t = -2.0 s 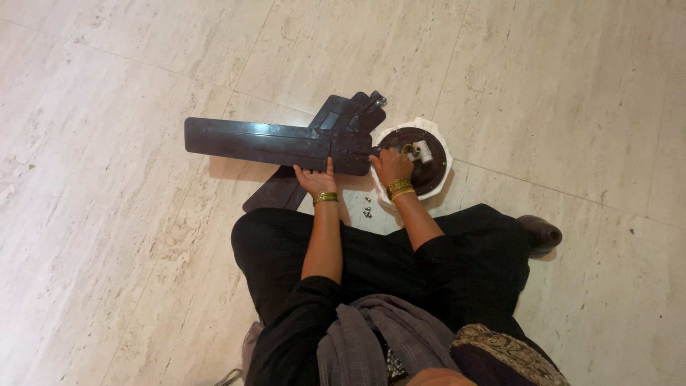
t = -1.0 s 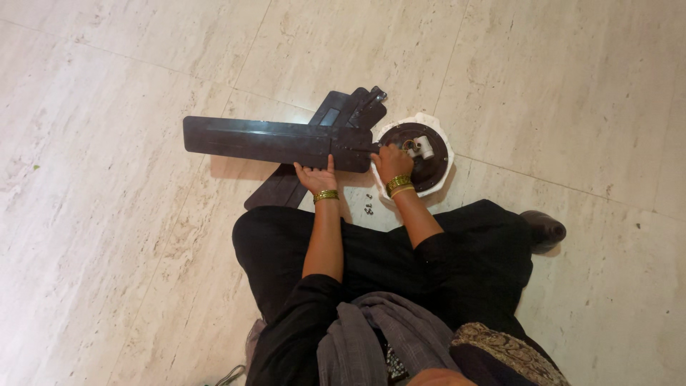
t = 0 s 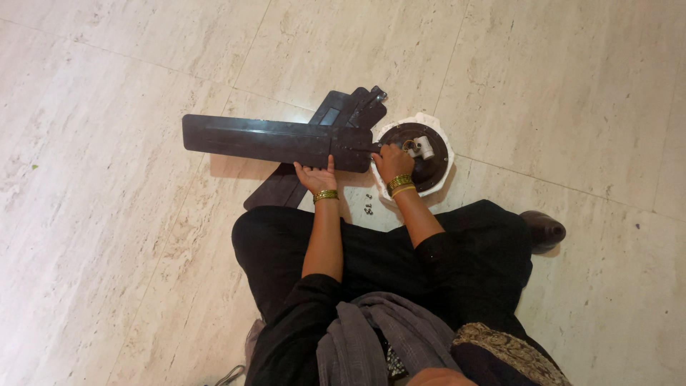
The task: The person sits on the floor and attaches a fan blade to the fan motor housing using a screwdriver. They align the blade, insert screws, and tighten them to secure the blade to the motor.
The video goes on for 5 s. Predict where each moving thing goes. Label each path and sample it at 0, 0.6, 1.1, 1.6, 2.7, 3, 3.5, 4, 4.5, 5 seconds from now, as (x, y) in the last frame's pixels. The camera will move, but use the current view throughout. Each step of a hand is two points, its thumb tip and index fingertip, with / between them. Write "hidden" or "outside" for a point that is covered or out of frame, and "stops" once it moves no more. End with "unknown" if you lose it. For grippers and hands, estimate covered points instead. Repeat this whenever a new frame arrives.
left hand: (293, 163)/(304, 153) (294, 161)/(304, 157) (294, 162)/(305, 154) (293, 162)/(304, 151) (295, 162)/(305, 159) (295, 162)/(305, 154) (295, 163)/(304, 160) (295, 163)/(306, 164) (297, 164)/(306, 166) (301, 167)/(311, 162)

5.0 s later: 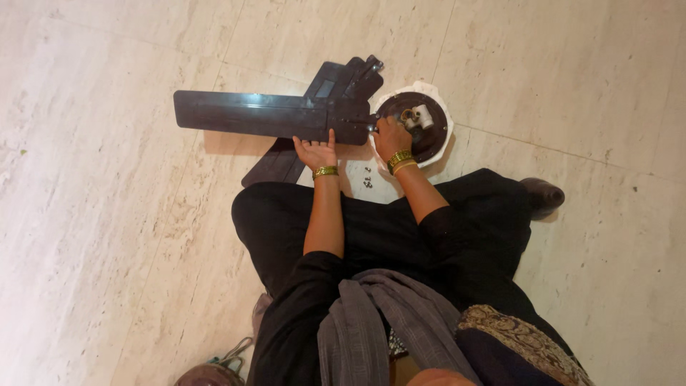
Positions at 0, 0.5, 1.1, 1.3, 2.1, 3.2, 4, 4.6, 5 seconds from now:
dark brown fan blade: (272, 116) (286, 122) (284, 126) (286, 127) (280, 125) (284, 120) stops
yellow screwdriver: hidden (420, 193) (420, 193) (420, 193) (420, 193) (424, 153) (402, 134) stops
left hand: (292, 136)/(303, 130) (302, 136)/(309, 137) (318, 133)/(318, 137) (321, 135)/(320, 139) (310, 141)/(320, 139) (317, 139)/(324, 133) (319, 139)/(323, 138) (319, 138)/(324, 133) (320, 137)/(326, 133)
right hand: (372, 133)/(378, 128) (364, 165)/(365, 160) (362, 187)/(359, 185) (363, 188)/(359, 185) (439, 191)/(446, 182) (429, 154)/(430, 143) (409, 137)/(410, 123) stops

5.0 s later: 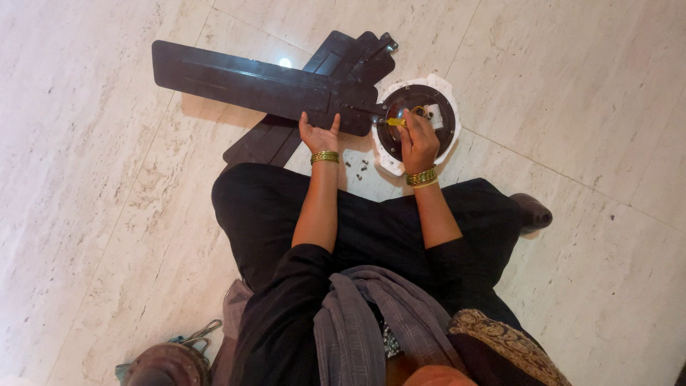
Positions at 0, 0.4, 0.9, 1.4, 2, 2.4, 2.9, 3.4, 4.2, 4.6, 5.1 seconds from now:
yellow screwdriver: (394, 122) (396, 120) (391, 112) (401, 111) (400, 111) (400, 115) (397, 114) (399, 115) (402, 107) (403, 104) (407, 101)
right hand: (400, 125)/(405, 110) (404, 121)/(406, 104) (391, 109)/(394, 100) (399, 111)/(402, 91) (399, 116)/(405, 97) (396, 115)/(410, 99) (401, 114)/(401, 100) (400, 113)/(402, 100) (410, 109)/(413, 94) (414, 104)/(416, 85) (399, 102)/(412, 88)

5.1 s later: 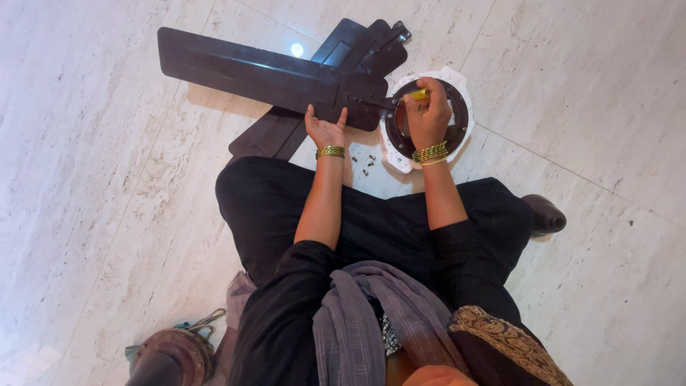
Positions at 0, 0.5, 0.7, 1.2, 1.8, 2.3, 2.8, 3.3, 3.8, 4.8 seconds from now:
dark brown fan blade: (272, 77) (271, 78) (270, 79) (270, 78) (275, 83) (279, 94) (295, 104) (299, 91) (318, 88) (414, 17)
round fan motor housing: (450, 116) (450, 116) (450, 116) (450, 116) (450, 116) (450, 116) (450, 116) (450, 116) (450, 116) (431, 129)
white foam packing base: (399, 161) (399, 161) (399, 161) (399, 161) (399, 161) (399, 161) (399, 161) (399, 161) (399, 161) (409, 170)
yellow screwdriver: (415, 95) (415, 99) (406, 96) (408, 97) (410, 95) (377, 96) (403, 97) (462, 132) (462, 130) (467, 126)
left hand: (310, 106)/(313, 105) (307, 105)/(314, 100) (307, 105)/(313, 100) (307, 105)/(312, 101) (307, 108)/(312, 105) (301, 112)/(307, 106) (304, 116)/(310, 108) (323, 120)/(311, 121) (326, 118)/(334, 114) (366, 51)/(365, 52)
right hand: (406, 97)/(420, 83) (407, 97)/(422, 80) (412, 99)/(413, 83) (411, 99)/(411, 80) (401, 85)/(412, 85) (382, 111)/(384, 108) (394, 94)/(405, 104) (461, 132)/(464, 133) (461, 132)/(464, 129) (463, 128)/(469, 122)

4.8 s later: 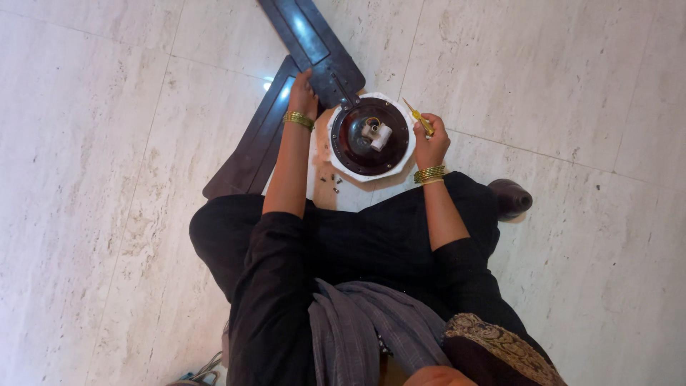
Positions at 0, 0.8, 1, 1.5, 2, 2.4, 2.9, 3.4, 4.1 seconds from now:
dark brown fan blade: (309, 38) (411, 23) (376, 44) stops
dark brown fan blade: (257, 139) (257, 139) (257, 139) (257, 139) (247, 126) (246, 128) (248, 127) (246, 122) (174, 63)
round fan motor housing: (370, 136) (368, 131) (350, 126) stops
white foam packing base: (364, 178) (380, 170) (352, 169) stops
yellow screwdriver: (421, 121) (425, 121) (425, 119) (407, 127) (405, 140) (404, 137) (405, 135) (442, 124) (446, 120)
left hand: (309, 66)/(312, 67) (375, 52)/(367, 41) (322, 88)/(314, 75) (253, 168)/(226, 140) (259, 167)/(227, 123) (258, 164)/(225, 122) (268, 162)/(232, 130) (253, 144)/(223, 130) (183, 93)/(180, 108)
right hand: (418, 123)/(422, 116) (422, 122)/(427, 116) (423, 121)/(427, 116) (402, 129)/(408, 122) (399, 135)/(405, 136) (399, 133)/(404, 135) (401, 129)/(406, 132) (447, 124)/(446, 124) (450, 119)/(451, 120)

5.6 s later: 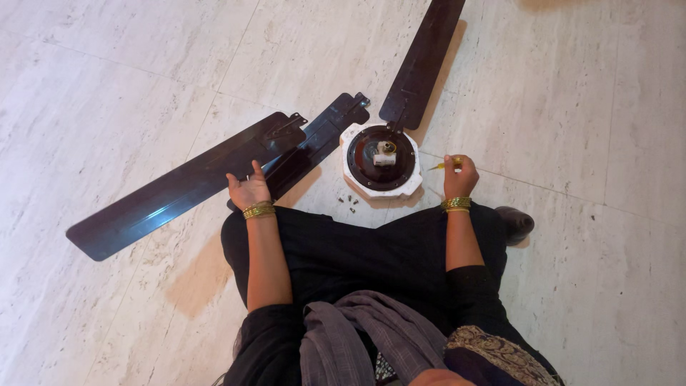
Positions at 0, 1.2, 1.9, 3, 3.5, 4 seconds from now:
dark brown fan blade: (188, 184) (219, 171) (216, 173) (219, 163) (219, 155) (226, 156)
yellow screwdriver: (448, 164) (436, 161) (439, 158) (366, 224) hidden hidden
left hand: (224, 174)/(232, 162) (222, 171)/(233, 172) (222, 172)/(230, 169) (238, 171)/(243, 163) (242, 167)/(241, 167) (241, 167)/(250, 159)
right hand: (446, 156)/(451, 160) (426, 162)/(430, 161) (424, 161)/(429, 157) (375, 224)/(376, 218) (353, 209)/(350, 197) (351, 212)/(342, 201)

